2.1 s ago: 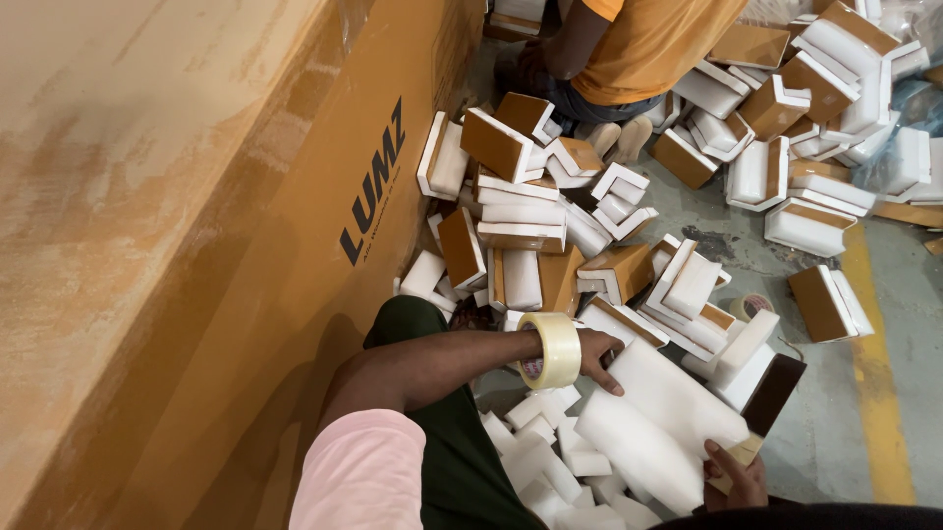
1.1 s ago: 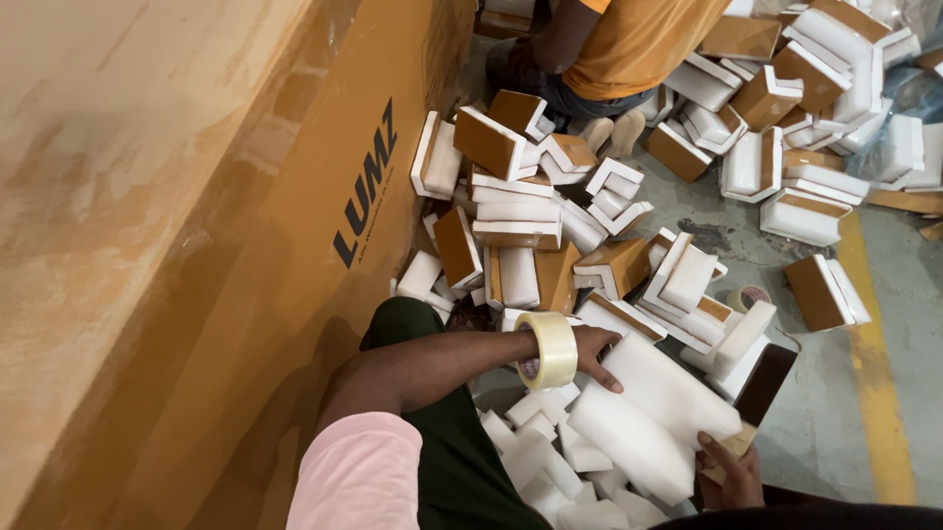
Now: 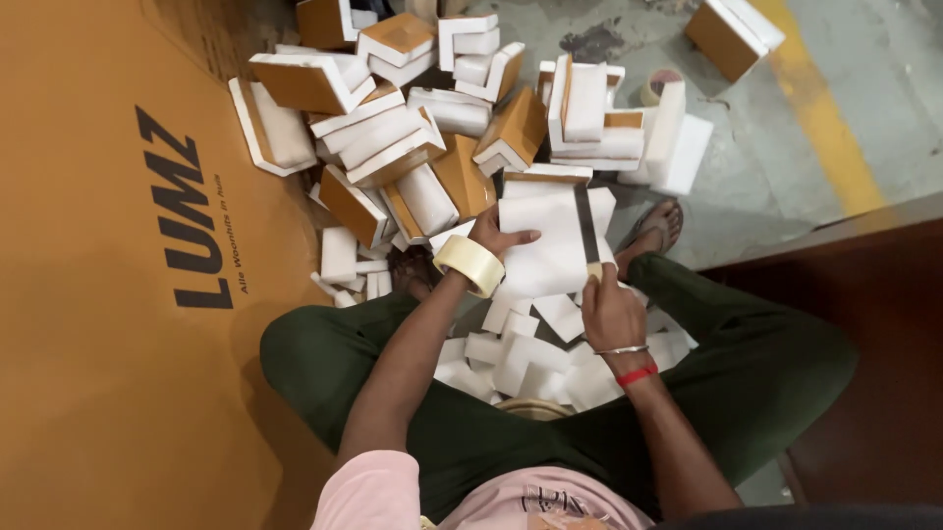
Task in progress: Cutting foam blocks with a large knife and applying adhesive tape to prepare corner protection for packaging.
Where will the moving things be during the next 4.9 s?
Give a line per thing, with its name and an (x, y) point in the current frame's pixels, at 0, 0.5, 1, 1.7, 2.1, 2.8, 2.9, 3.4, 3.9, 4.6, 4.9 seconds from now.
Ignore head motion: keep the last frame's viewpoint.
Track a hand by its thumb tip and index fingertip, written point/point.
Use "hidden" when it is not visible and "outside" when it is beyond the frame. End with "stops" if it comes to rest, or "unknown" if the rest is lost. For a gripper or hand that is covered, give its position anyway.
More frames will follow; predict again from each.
large knife with taped handle: (588, 240) (576, 236) (573, 239) (563, 207) (568, 196) (576, 233) (576, 233) (558, 203) (558, 212) (567, 266) (581, 317)
white L-shaped foam block: (551, 243) (562, 242) (561, 237) (569, 240) (571, 233) (565, 223) (565, 221) (572, 231) (576, 236) (572, 240) (563, 271)
left hand: (537, 237)/(532, 208) (545, 238)/(533, 211) (545, 236)/(534, 208) (554, 254)/(543, 224) (554, 248)/(539, 220) (548, 232)/(537, 210) (548, 234)/(538, 210) (550, 241)/(537, 216) (551, 246)/(543, 217) (553, 248)/(542, 219) (561, 272)/(547, 244)
right hand: (590, 280)/(599, 275) (579, 281)/(590, 277) (574, 285)/(587, 280) (569, 257)/(582, 249) (574, 253)/(584, 253) (575, 273)/(591, 274) (575, 270)/(590, 271) (568, 259)/(579, 259) (568, 263)/(581, 255) (567, 289)/(578, 287) (586, 363)/(591, 355)

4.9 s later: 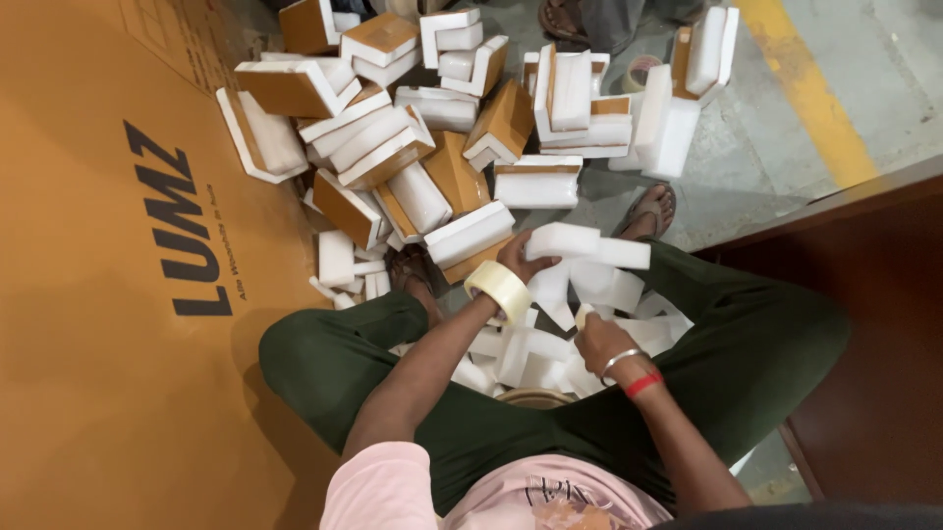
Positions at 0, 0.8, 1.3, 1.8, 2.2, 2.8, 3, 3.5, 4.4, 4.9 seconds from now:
large knife with taped handle: (581, 306) (615, 300) (636, 261) (594, 268) (593, 280) (625, 243) (706, 135) (581, 249) (628, 158) (625, 135)
white L-shaped foam block: (560, 261) (541, 254) (565, 319) (540, 300) stops
short white foam corner piece: (616, 272) (594, 315) stops
left hand: (558, 262)/(542, 235) (541, 263)/(516, 238) (562, 323)/(549, 288) (518, 295)/(510, 271) (511, 255)/(505, 232) (353, 210)/(341, 191) (320, 209)/(304, 193) (270, 213)/(276, 219) (335, 224)/(326, 210) (341, 230)/(332, 217)
right hand: (587, 351)/(591, 343) (630, 338)/(633, 339) (653, 303)/(657, 303) (617, 291)/(617, 282) (615, 312)/(616, 307) (651, 285)/(657, 283) (695, 214)/(692, 211) (631, 253)/(626, 247) (633, 187)/(643, 181) (620, 179)/(638, 141)

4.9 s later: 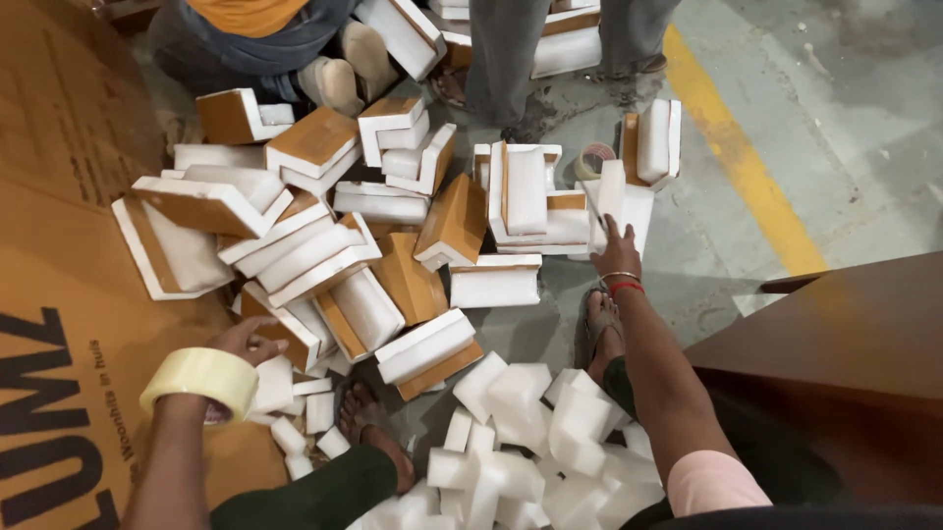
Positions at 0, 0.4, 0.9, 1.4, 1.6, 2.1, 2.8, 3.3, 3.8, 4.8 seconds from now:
large knife with taped handle: (595, 211) (600, 207) (680, 232) (683, 214) (677, 196) (638, 322) (864, 457) (576, 334) (488, 375) (479, 323)
white L-shaped foam block: (622, 209) (624, 209) (640, 238) (637, 259) (610, 231) (481, 362) (416, 348) (401, 360) (414, 362) (462, 349)
left hand: (284, 349)/(273, 326) (289, 346)/(275, 324) (289, 331)/(280, 304) (299, 319)/(288, 284) (346, 293)/(347, 259) (428, 368)/(427, 292) (403, 340)/(400, 287) (397, 333)/(414, 290) (402, 326)/(420, 294) (406, 321)/(440, 296)
right hand: (592, 255)/(609, 217) (607, 247)/(611, 227) (673, 251)/(683, 236) (675, 249)/(683, 241) (664, 251)/(672, 227) (577, 360)/(590, 332) (776, 455)/(753, 408) (590, 439)/(572, 428) (532, 434)/(511, 436) (542, 401)/(534, 416)

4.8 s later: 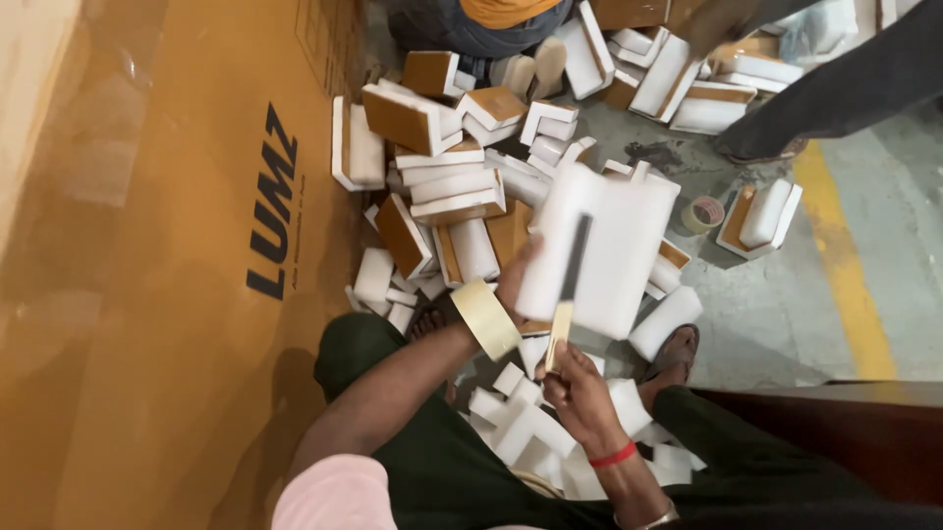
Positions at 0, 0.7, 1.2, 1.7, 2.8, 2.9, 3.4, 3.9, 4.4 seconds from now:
large knife with taped handle: (570, 287) (596, 277) (773, 299) (718, 300) (716, 297) (649, 290) (620, 282) (616, 282) (610, 263)
white L-shaped foam block: (597, 250) (590, 228) (598, 290) (602, 321) (606, 283) (607, 284) (608, 284) (607, 285) (610, 297)
left hand: (540, 237)/(566, 236) (549, 232)/(558, 223) (568, 260)/(579, 263) (585, 299)/(589, 267) (582, 275)/(575, 242) (583, 278)/(580, 244) (584, 282)/(585, 250) (583, 283)/(586, 257) (587, 303)/(588, 275)
right hand: (598, 371)/(586, 381) (593, 342)/(578, 345) (717, 334)/(718, 319) (661, 318)/(674, 305) (688, 332)/(695, 324) (642, 329)/(647, 322) (608, 329)/(622, 330) (603, 330)/(618, 332) (600, 313)/(618, 315)

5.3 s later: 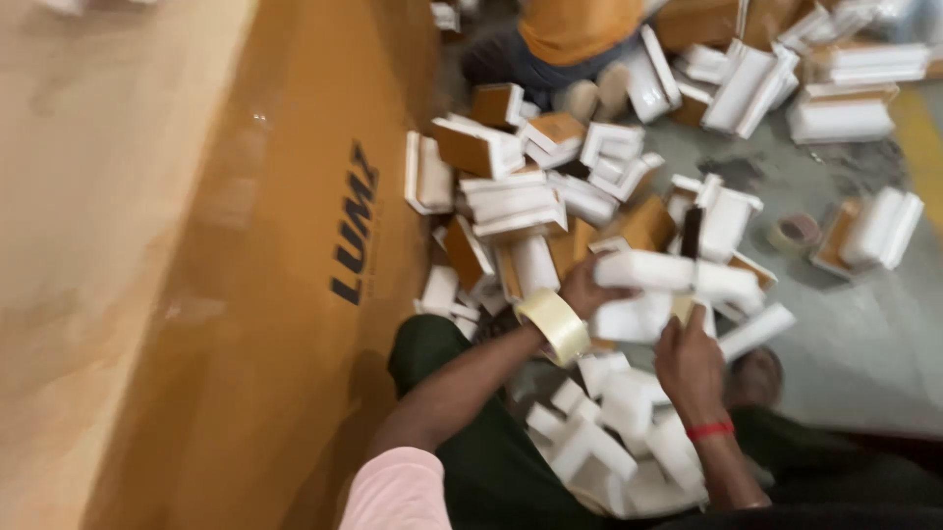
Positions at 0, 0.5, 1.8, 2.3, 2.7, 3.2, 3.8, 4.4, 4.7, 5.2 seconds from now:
large knife with taped handle: (688, 265) (664, 289) (655, 298) (647, 311) (641, 311) (635, 321) (802, 337) (713, 265) (747, 258) (766, 290)
white L-shaped foam block: (663, 290) (650, 273) (658, 282) (648, 281) (649, 280) (645, 281) (617, 256) (599, 283) (599, 260) (594, 239)
short white foam corner piece: hidden hidden hidden hidden hidden hidden hidden (683, 323) (709, 309) (719, 292)
left hand: (634, 296)/(618, 254) (623, 283)/(614, 252) (633, 291)/(624, 258) (621, 279)/(614, 252) (619, 278)/(615, 248) (617, 281)/(612, 248) (586, 253)/(581, 230) (604, 284)/(604, 254) (603, 261)/(597, 239) (596, 241)/(583, 223)
right hand: (665, 319)/(678, 318) (656, 321)/(671, 322) (650, 317)/(663, 318) (642, 344)/(657, 345) (637, 337)/(651, 335) (631, 347)/(645, 347) (748, 386)/(757, 364) (691, 333)/(689, 322) (709, 326)/(705, 321) (719, 317)/(725, 307)

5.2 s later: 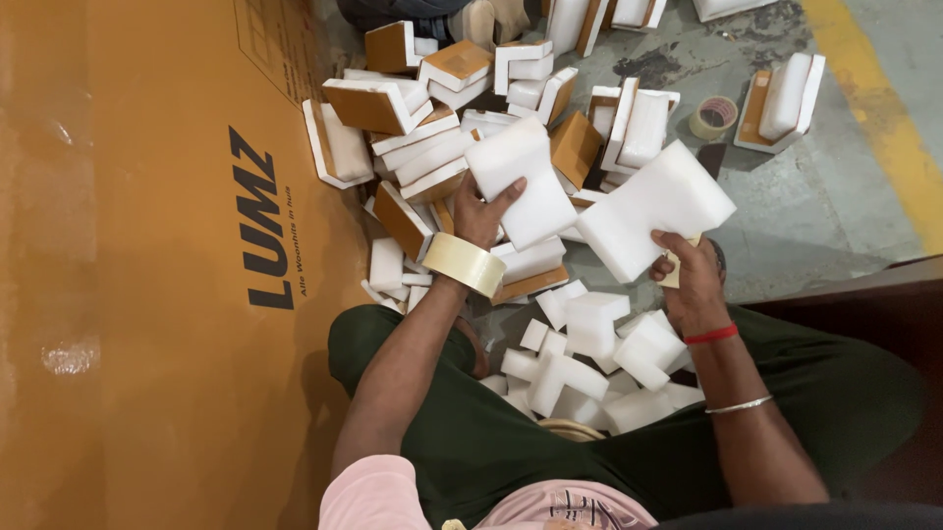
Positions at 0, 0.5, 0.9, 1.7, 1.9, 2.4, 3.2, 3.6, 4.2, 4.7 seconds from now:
large knife with taped handle: (698, 199) (782, 218) (667, 174) (644, 196) (674, 222) (672, 228) (661, 172) (662, 173) (734, 174) (827, 205)
white L-shaped foam block: (522, 181) (439, 154) (545, 214) (583, 213) (586, 231) (588, 231) (614, 216) (616, 217) (565, 223) (629, 353)
short white foam corner piece: (654, 211) (735, 195) (656, 246) (601, 271) (589, 296) (580, 299) (632, 269) (629, 269) (571, 254) (614, 382)
left hand: (523, 183)/(507, 165) (463, 165)/(440, 151) (532, 215)/(526, 187) (579, 280)/(564, 200) (575, 290)/(581, 211) (575, 284)/(584, 214) (588, 281)/(576, 181) (587, 279)/(581, 186) (551, 267)/(539, 194) (584, 383)/(627, 324)
right hand: (657, 236)/(663, 224) (717, 221)/(717, 214) (670, 250)/(658, 241) (611, 269)/(612, 245) (616, 278)/(636, 233) (616, 286)/(645, 228) (639, 268)/(640, 252) (634, 267)/(637, 248) (686, 238)/(705, 211) (768, 221)/(792, 194)

